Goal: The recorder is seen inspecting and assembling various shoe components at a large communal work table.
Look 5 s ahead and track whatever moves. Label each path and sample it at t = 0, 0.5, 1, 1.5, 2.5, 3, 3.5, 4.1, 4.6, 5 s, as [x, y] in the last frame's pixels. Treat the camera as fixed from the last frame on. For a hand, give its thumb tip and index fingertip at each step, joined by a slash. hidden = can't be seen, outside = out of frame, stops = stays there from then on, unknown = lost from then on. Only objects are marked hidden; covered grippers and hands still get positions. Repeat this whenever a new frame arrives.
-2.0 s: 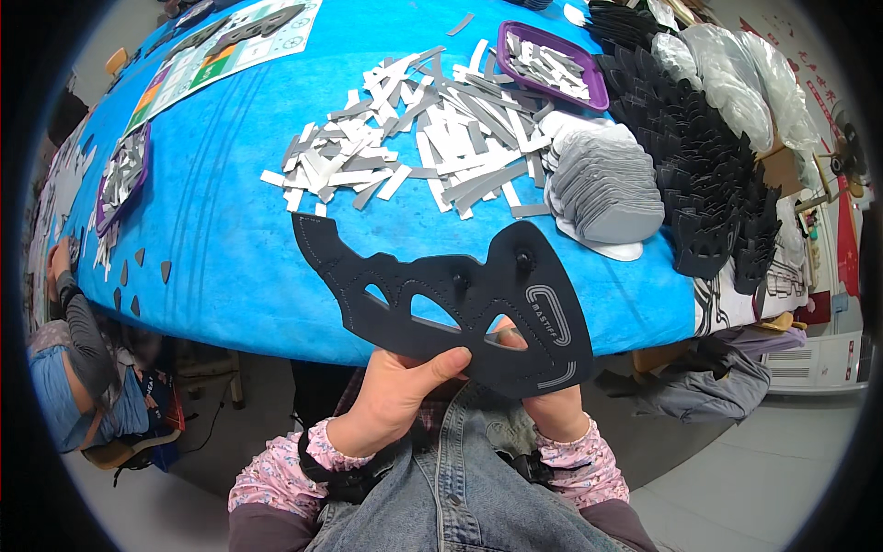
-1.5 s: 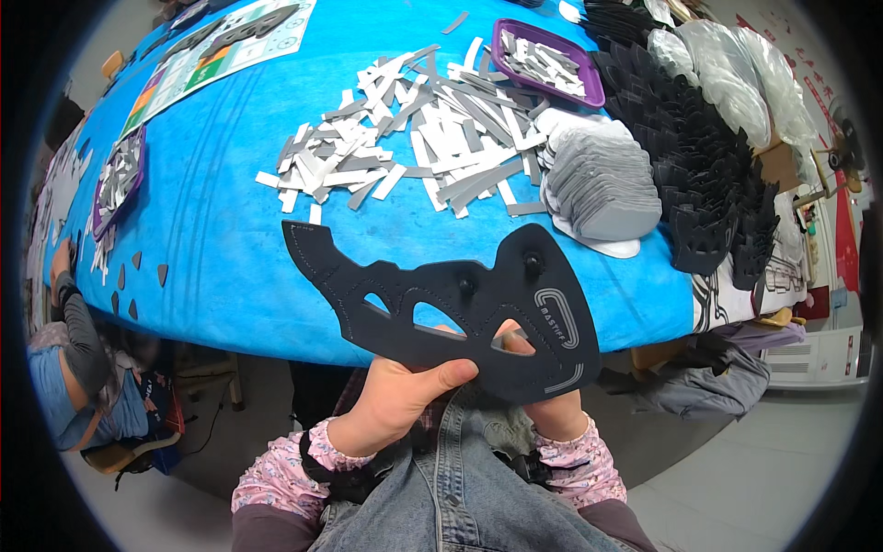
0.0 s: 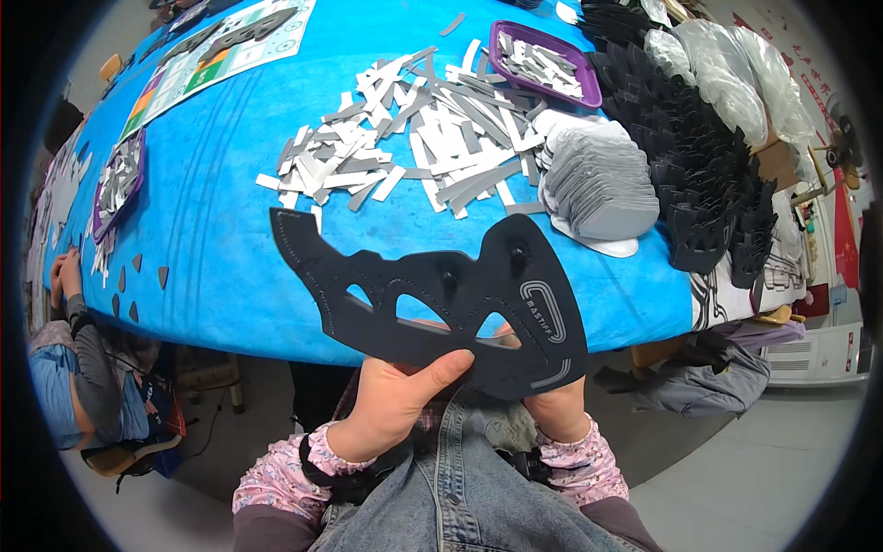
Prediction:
black shoe upper panel with cutouts: [446, 302] [442, 308] [442, 307] [443, 302] [450, 292] [454, 290] [462, 292] [458, 290] [433, 285] [442, 298]
left hand: [460, 357]/[455, 331] [457, 356]/[461, 345] [452, 352]/[451, 332] [448, 348]/[455, 332] [450, 341]/[457, 323] [455, 338]/[464, 323] [457, 339]/[472, 329] [456, 338]/[469, 328] [443, 333]/[455, 324] [451, 337]/[453, 317]
right hand: [503, 354]/[502, 327] [504, 346]/[493, 315] [500, 360]/[502, 314] [501, 363]/[503, 327] [511, 366]/[509, 337] [517, 361]/[515, 341] [520, 364]/[514, 337] [526, 363]/[521, 342] [513, 393]/[501, 353] [492, 332]/[492, 305]

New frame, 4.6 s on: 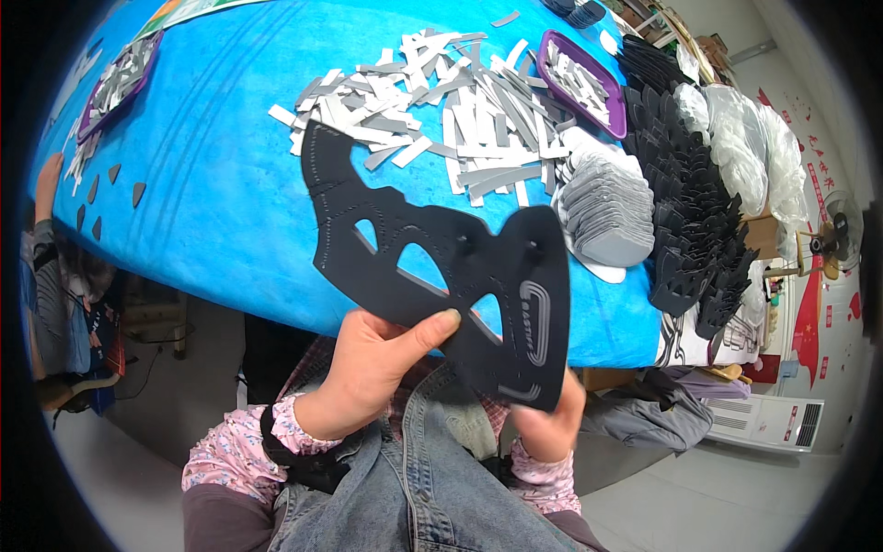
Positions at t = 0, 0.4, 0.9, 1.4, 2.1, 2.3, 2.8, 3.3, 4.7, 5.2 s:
black shoe upper panel with cutouts: [447, 268] [452, 283] [458, 284] [463, 283] [466, 288] [474, 285] [472, 287] [471, 286] [469, 292] [466, 291]
left hand: [449, 320]/[460, 312] [456, 326]/[459, 305] [420, 314]/[417, 294] [402, 313]/[411, 295] [411, 337]/[428, 311] [416, 327]/[426, 312] [403, 328]/[404, 311] [404, 330]/[405, 314] [404, 323]/[407, 319] [405, 342]/[403, 327]
right hand: [499, 392]/[499, 351] [496, 328]/[498, 301] [522, 317]/[515, 301] [545, 328]/[509, 312] [492, 330]/[494, 308] [500, 329]/[492, 310] [503, 336]/[492, 318] [500, 337]/[490, 316] stops

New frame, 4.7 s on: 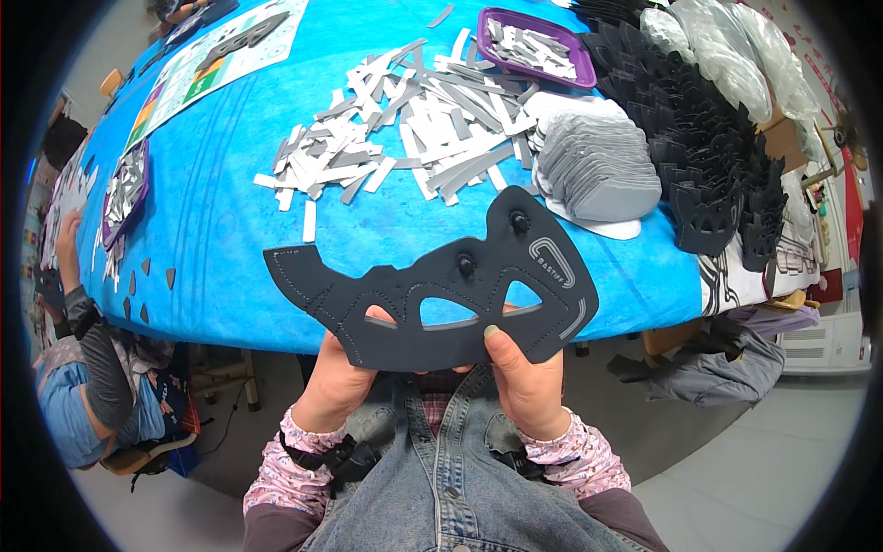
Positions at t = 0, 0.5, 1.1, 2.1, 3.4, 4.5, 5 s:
black shoe upper panel with cutouts: [451, 290] [449, 290] [415, 312] [440, 281] [440, 274] [458, 278] [458, 274]
left hand: [394, 333]/[404, 328] [406, 349]/[403, 336] [391, 350]/[412, 334] [401, 333]/[413, 318] [436, 333]/[437, 318] [439, 347]/[439, 320] [426, 338]/[415, 331]
right hand: [484, 332]/[474, 313] [485, 331]/[475, 314] [469, 345]/[469, 316] [473, 325]/[462, 309] [470, 322]/[459, 309] stops

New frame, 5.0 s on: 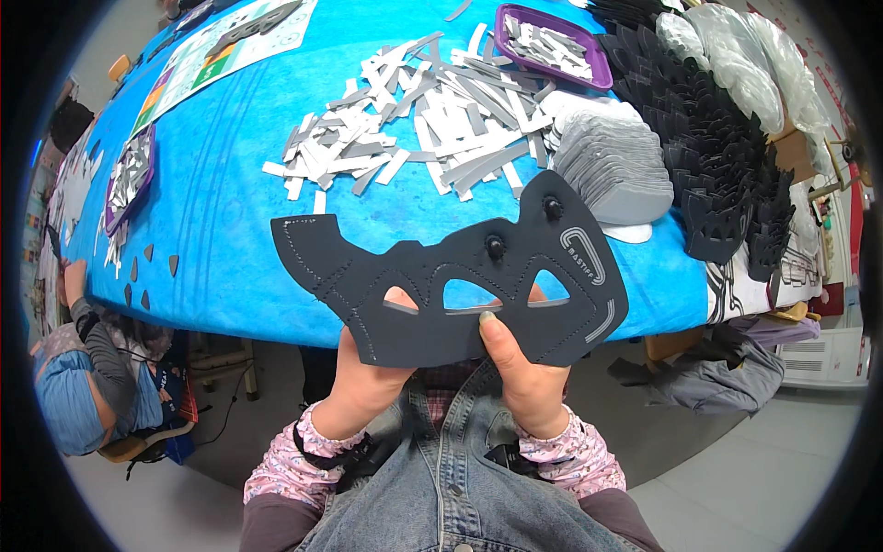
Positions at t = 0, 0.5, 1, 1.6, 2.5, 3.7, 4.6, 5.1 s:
black shoe upper panel with cutouts: [472, 272] [469, 278] [462, 287] [458, 296] [483, 284] [469, 288] stops
left hand: [437, 335]/[426, 328] [429, 341]/[421, 330] [413, 352]/[404, 327] [404, 369]/[400, 338] [413, 336]/[427, 323] [423, 350]/[429, 318] [409, 368]/[409, 322] [435, 329]/[421, 338]
right hand: [485, 315]/[486, 304] [481, 322]/[484, 316] [475, 330]/[481, 322] [474, 339]/[477, 326] [473, 327]/[467, 312] [468, 334]/[455, 314] [460, 340]/[464, 309] [491, 316]/[477, 294]

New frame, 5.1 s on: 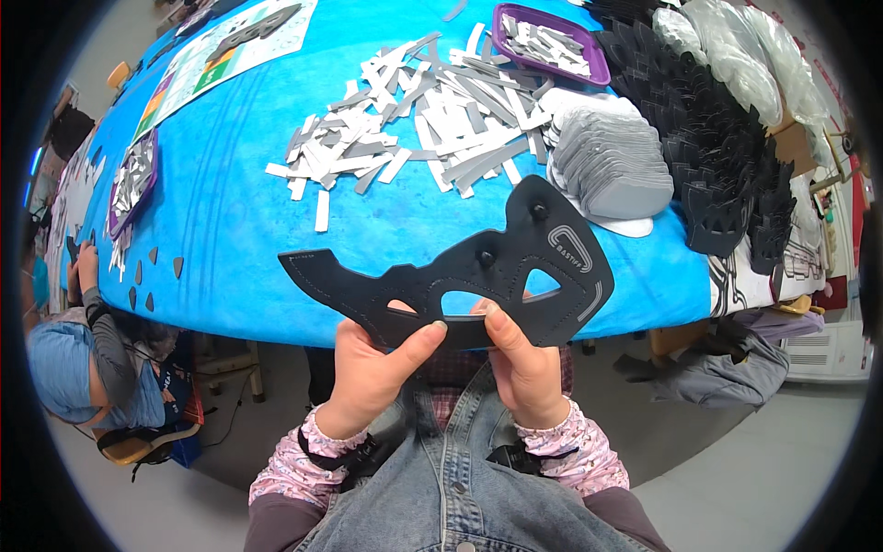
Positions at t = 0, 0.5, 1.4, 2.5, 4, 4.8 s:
black shoe upper panel with cutouts: [466, 282] [474, 268] [450, 270] [433, 285] [434, 262] [434, 262]
grey-white oblong fabric lining piece: hidden hidden hidden [628, 211] [446, 311] [450, 293]
left hand: [439, 323]/[426, 332] [463, 321]/[454, 294] [408, 309]/[393, 283] [385, 334]/[377, 259] [386, 334]/[379, 280] [378, 323]/[379, 289]
right hand: [495, 309]/[480, 287] [512, 287]/[511, 270] [547, 270]/[541, 246] [630, 230]/[632, 185] [525, 329]/[516, 294] [527, 312]/[525, 273]

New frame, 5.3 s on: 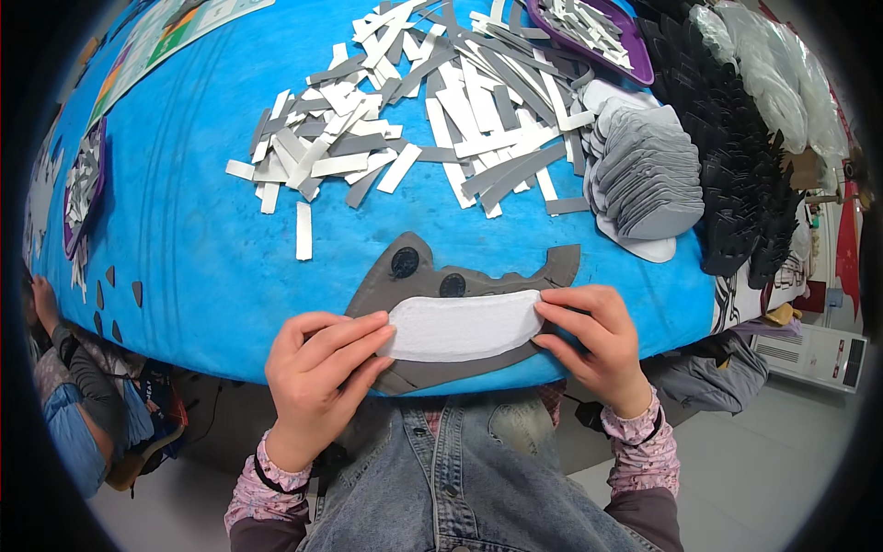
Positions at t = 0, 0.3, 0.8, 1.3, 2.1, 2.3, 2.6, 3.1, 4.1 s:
left hand: [378, 360]/[380, 331] [377, 361]/[379, 336] [375, 362]/[375, 335] [376, 359]/[384, 333] [387, 359]/[390, 340] [398, 361]/[396, 328] [400, 358]/[398, 322] stops

